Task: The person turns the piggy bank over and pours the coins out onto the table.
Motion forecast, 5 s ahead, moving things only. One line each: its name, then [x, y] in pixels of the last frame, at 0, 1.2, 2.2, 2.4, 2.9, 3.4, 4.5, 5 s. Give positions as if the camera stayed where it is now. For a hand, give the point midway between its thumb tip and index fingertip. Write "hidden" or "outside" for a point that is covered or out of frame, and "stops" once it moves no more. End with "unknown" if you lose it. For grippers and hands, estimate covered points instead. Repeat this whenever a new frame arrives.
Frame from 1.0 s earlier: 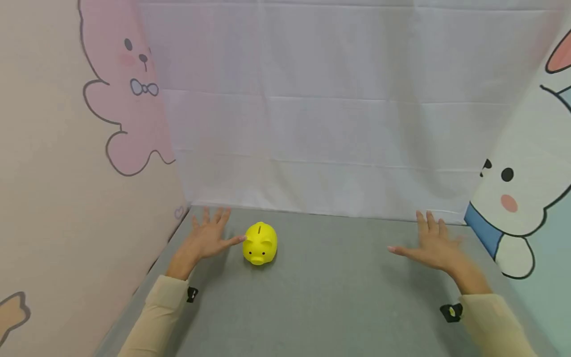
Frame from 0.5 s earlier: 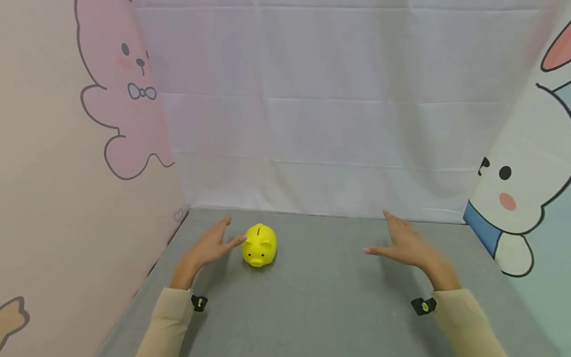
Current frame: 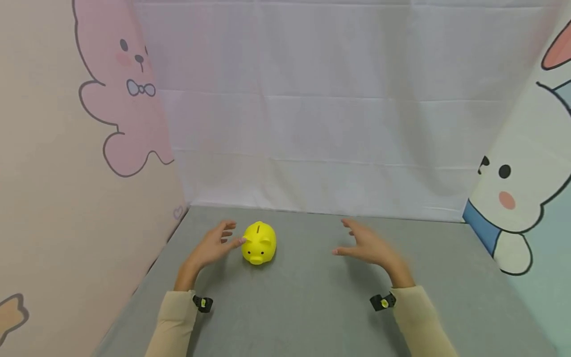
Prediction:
yellow piggy bank: [259, 243] [259, 243] [262, 241] [265, 241] [281, 244] [312, 252] [338, 274] [335, 276]
left hand: [238, 230] [245, 243] [250, 241] [253, 240] [270, 243] [299, 251] [325, 271] [323, 270]
right hand: [336, 235] [271, 241] [268, 240] [271, 240] [288, 243] [320, 252] [348, 273] [344, 272]

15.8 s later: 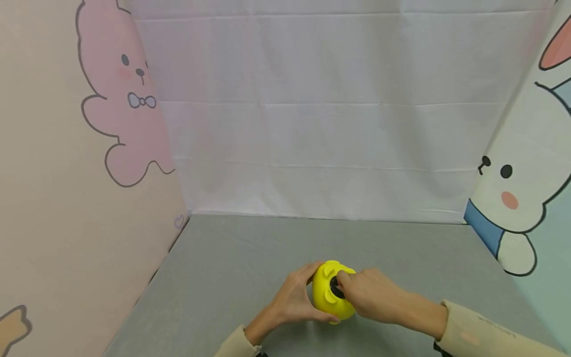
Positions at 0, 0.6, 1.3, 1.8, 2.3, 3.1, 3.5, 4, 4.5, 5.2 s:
round black piggy bank plug: [337, 287] [339, 290] [341, 294] [343, 293] [354, 281] [387, 252] [404, 250] [420, 254] [426, 266] [427, 268]
right hand: [342, 292] [343, 294] [345, 297] [347, 299] [357, 286] [388, 256] [405, 253] [424, 258] [431, 269] [431, 273]

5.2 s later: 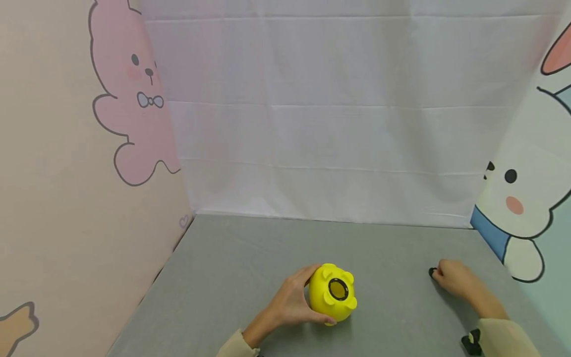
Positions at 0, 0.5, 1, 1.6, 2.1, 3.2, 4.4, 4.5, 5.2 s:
left hand: [329, 291] [329, 291] [330, 286] [332, 287] [333, 286] [329, 282] [319, 273] [319, 273] [326, 279]
right hand: [438, 277] [428, 267] [391, 271] [359, 286] [345, 290] [338, 287] [339, 283] [344, 274] [343, 280]

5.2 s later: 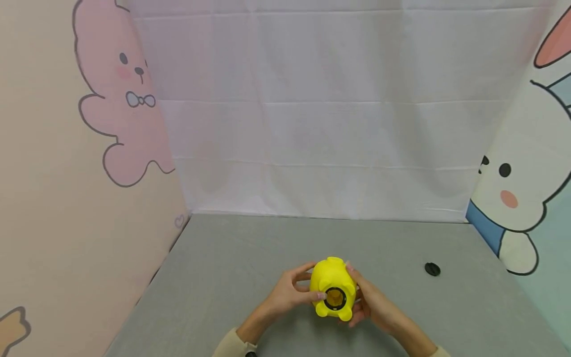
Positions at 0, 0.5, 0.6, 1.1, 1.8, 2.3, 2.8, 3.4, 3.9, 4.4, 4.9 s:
yellow piggy bank: [334, 288] [333, 283] [333, 282] [332, 283] [333, 286] [331, 285] [329, 283] [329, 277] [327, 277] stops
left hand: [323, 277] [316, 266] [316, 265] [322, 275] [323, 273] [321, 274] [322, 279] [321, 274] stops

